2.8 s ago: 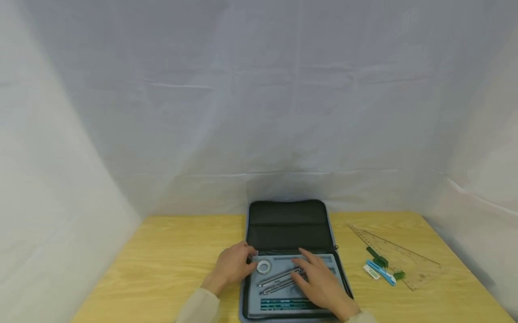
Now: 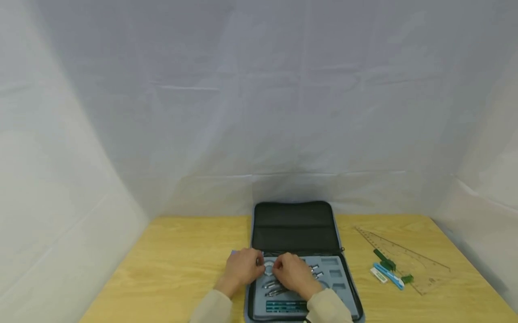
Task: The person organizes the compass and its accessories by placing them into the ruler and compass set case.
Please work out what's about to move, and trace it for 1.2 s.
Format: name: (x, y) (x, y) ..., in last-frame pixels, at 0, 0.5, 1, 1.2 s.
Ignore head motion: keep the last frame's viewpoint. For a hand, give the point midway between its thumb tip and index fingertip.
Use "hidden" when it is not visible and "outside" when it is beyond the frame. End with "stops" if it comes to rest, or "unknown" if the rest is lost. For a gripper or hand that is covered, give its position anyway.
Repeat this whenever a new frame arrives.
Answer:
left hand: (256, 262) (257, 259) (278, 253) (283, 255)
right hand: (267, 268) (276, 260) (298, 250) (310, 250)

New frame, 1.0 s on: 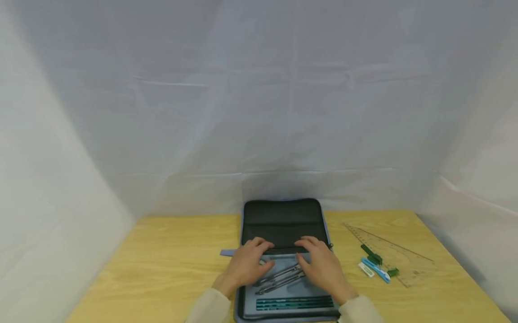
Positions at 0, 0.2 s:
right hand: (288, 247) (300, 247)

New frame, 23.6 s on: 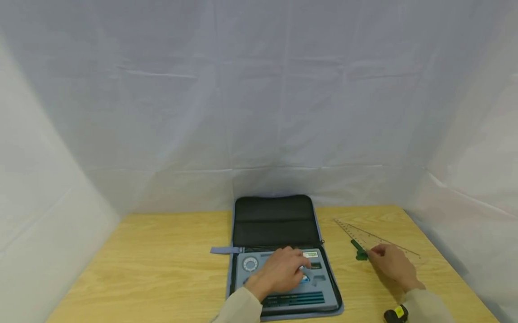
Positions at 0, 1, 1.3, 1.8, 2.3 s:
green compass pen adapter: (363, 254) (356, 258) (354, 259) (351, 255) (339, 256)
left hand: (298, 265) (293, 268) (292, 268) (289, 268) (286, 268)
right hand: (358, 250) (345, 252) (344, 257) (340, 254) (328, 256)

